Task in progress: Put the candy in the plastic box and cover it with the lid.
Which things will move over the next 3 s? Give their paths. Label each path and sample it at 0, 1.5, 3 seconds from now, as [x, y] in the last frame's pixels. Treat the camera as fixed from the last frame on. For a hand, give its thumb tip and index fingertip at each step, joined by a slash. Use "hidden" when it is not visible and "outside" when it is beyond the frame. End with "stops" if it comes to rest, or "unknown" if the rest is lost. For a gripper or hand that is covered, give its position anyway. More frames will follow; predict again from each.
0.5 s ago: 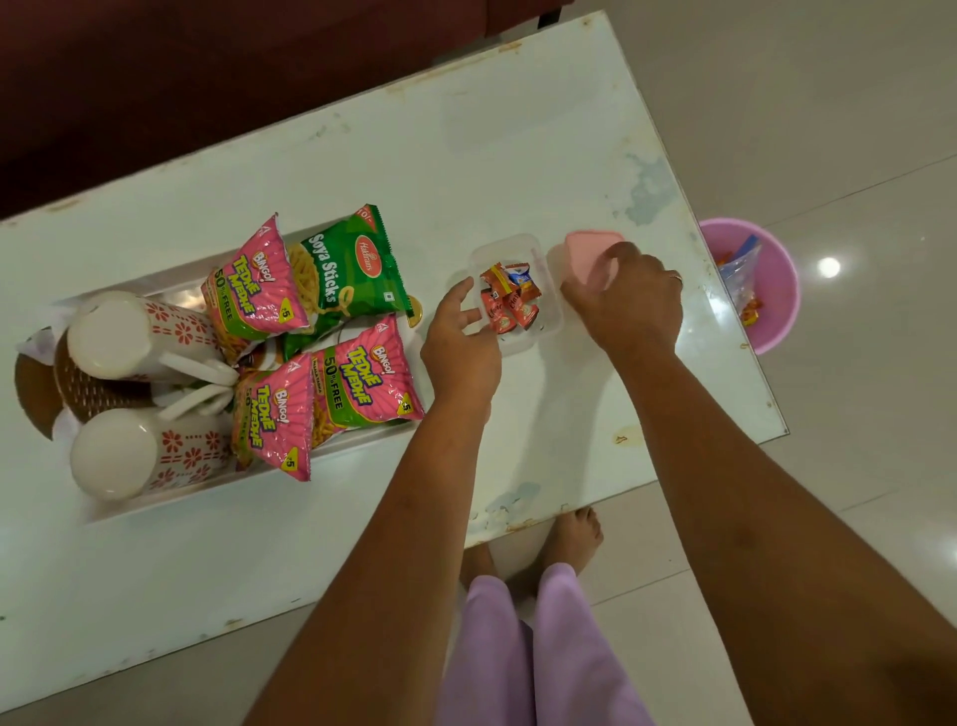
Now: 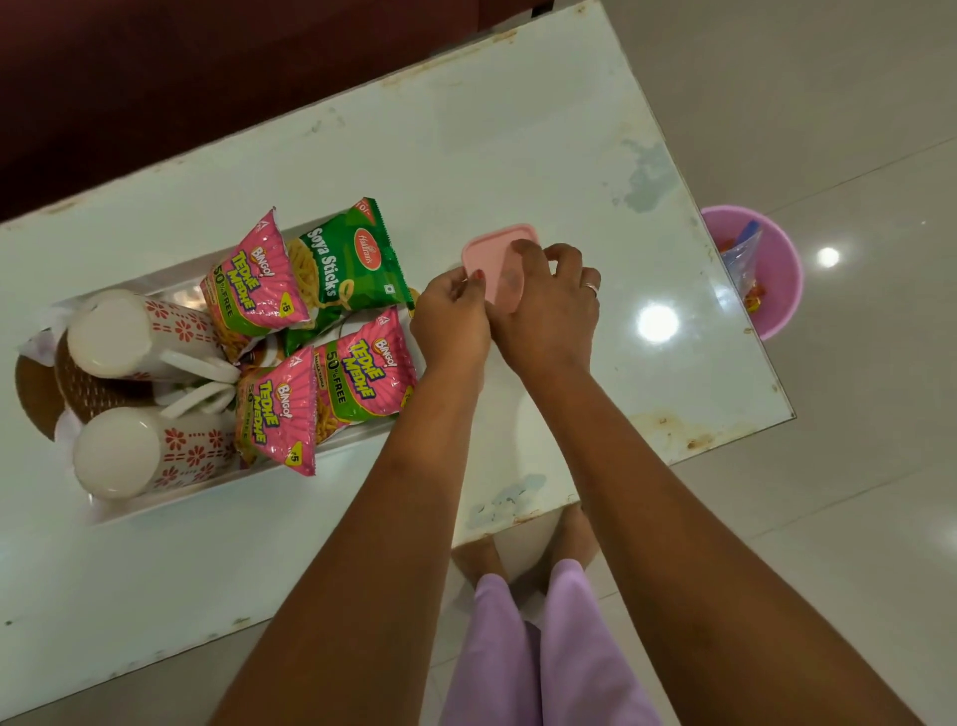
pink plastic lid: [504, 272] [510, 277] [476, 288]
clear plastic box with candy: [504, 287] [511, 283] [477, 293]
left hand: [473, 282]/[472, 274] [485, 286]/[475, 250] [444, 322]/[437, 316]
right hand: [480, 290]/[526, 250] [535, 223]/[527, 219] [519, 287]/[516, 267]

